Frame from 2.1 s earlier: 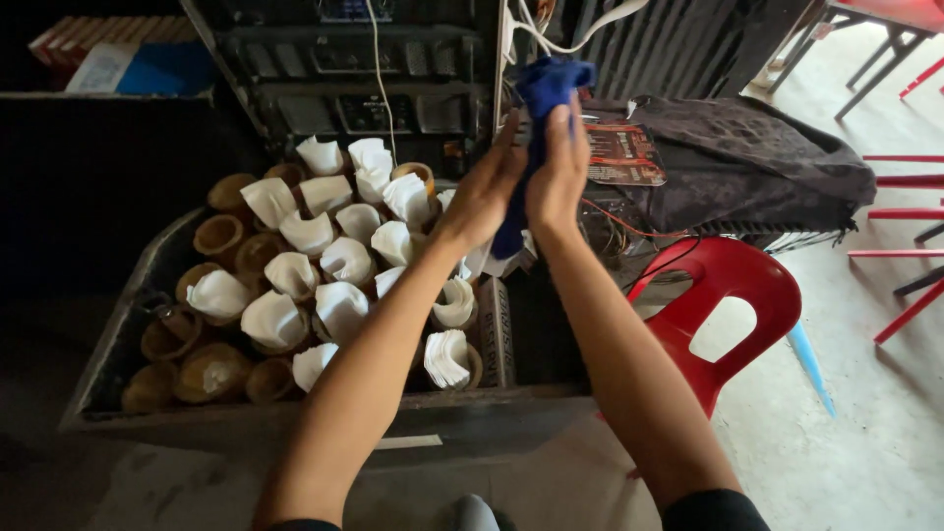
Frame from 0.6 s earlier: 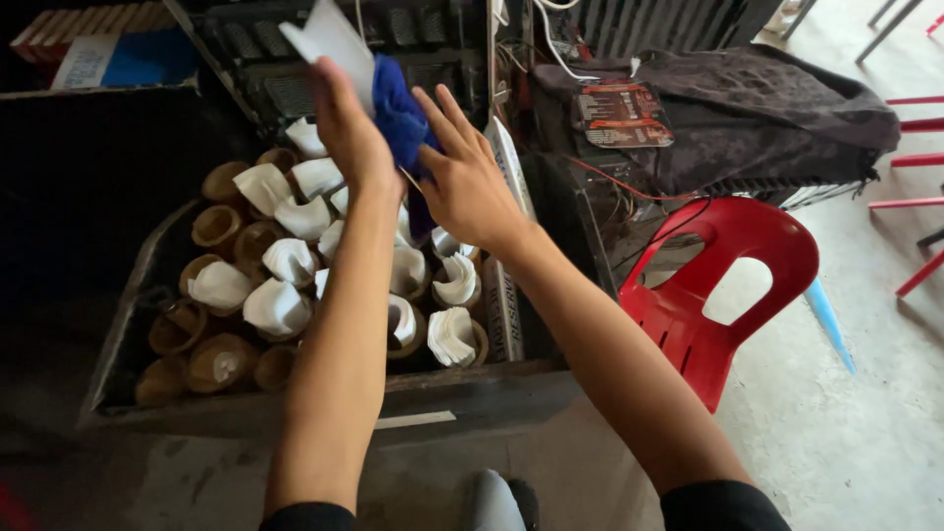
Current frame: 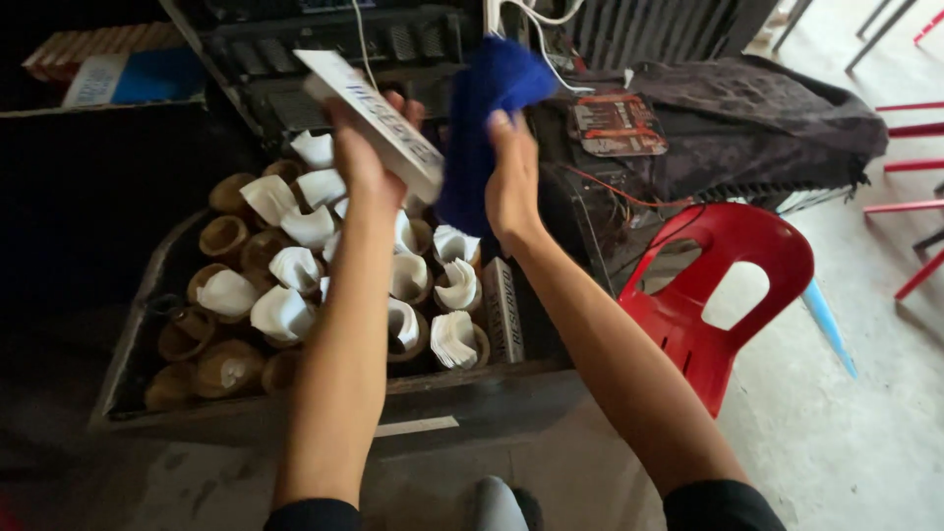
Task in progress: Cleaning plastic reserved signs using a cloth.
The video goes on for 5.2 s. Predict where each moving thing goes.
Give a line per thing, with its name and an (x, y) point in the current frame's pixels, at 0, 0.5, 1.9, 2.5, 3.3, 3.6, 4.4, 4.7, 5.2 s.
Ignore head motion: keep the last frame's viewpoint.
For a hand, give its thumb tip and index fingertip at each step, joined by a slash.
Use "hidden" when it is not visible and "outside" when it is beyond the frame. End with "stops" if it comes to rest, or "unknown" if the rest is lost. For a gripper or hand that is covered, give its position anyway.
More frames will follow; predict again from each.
blue cloth: (481, 118) (600, 62) (482, 136) (543, 163) (533, 102) (539, 108) (526, 101) (437, 134) (531, 96)
white reserved sign: (376, 125) (520, 177) (413, 77) (508, 170) stops
white reserved sign: (503, 310) (503, 310) (503, 310) (503, 310) (523, 305) (530, 278) (484, 162) (403, 110) (500, 189)
left hand: (330, 99)/(367, 83) (528, 152)/(534, 135) (407, 94)/(425, 80) (508, 250)/(507, 242) (528, 267)/(539, 233) (535, 246)/(547, 229) (468, 125)/(456, 81) (377, 95)/(394, 74) (490, 140)/(502, 113)
right hand: (492, 119)/(475, 112) (576, 89)/(551, 87) (453, 155)/(477, 141) (519, 167)/(543, 184) (525, 118)/(543, 127) (550, 100)/(548, 107) (509, 120)/(504, 94) (444, 173)/(436, 153) (520, 133)/(529, 87)

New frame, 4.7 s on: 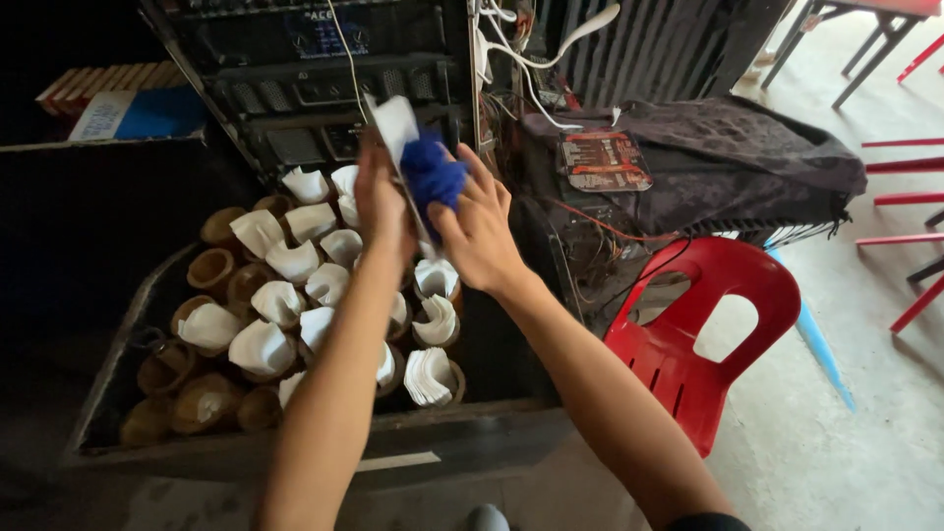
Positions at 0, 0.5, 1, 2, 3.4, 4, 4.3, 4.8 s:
blue cloth: (432, 177) (522, 143) (422, 238) (506, 192) (503, 98) (487, 155) (520, 161) (513, 156)
white reserved sign: (401, 155) (491, 229) (381, 161) (473, 124) (467, 157) (467, 127) (488, 188) (480, 158)
left hand: (378, 139)/(395, 120) (484, 182)/(495, 157) (354, 161)/(377, 160) (491, 179)/(471, 156) (471, 186)/(473, 140) (462, 181)/(473, 167) (497, 185)/(502, 188) (479, 161)/(483, 130)
right hand: (437, 213)/(431, 193) (511, 176)/(521, 135) (434, 267)/(403, 223) (507, 170)/(511, 138) (495, 96)/(509, 54) (481, 145)/(494, 115) (539, 123)/(536, 103) (529, 132)/(530, 114)

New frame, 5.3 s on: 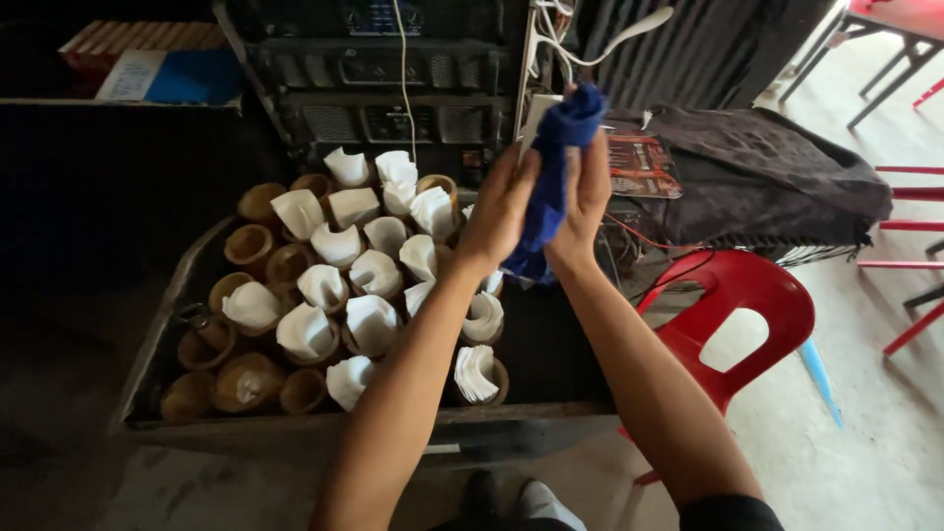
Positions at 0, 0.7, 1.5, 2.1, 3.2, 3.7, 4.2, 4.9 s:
blue cloth: (556, 162) (560, 203) (616, 178) (659, 151) (585, 163) (582, 171) (581, 158) (569, 154)
white reserved sign: (534, 148) (523, 155) (587, 200) (561, 177) (540, 241) (544, 265) (542, 287) (549, 321)
left hand: (530, 156)/(549, 154) (517, 159)/(522, 163) (599, 173)/(592, 155) (571, 154)/(542, 103) (549, 179)/(542, 175) (563, 202)/(569, 192) (552, 226)/(553, 222) (565, 257)/(555, 258)
right hand: (566, 150)/(571, 108) (581, 139)/(563, 128) (601, 144)/(617, 130) (684, 145)/(693, 135) (599, 155)/(606, 150) (597, 157)/(602, 154) (602, 145)/(606, 146) (579, 141)/(586, 141)

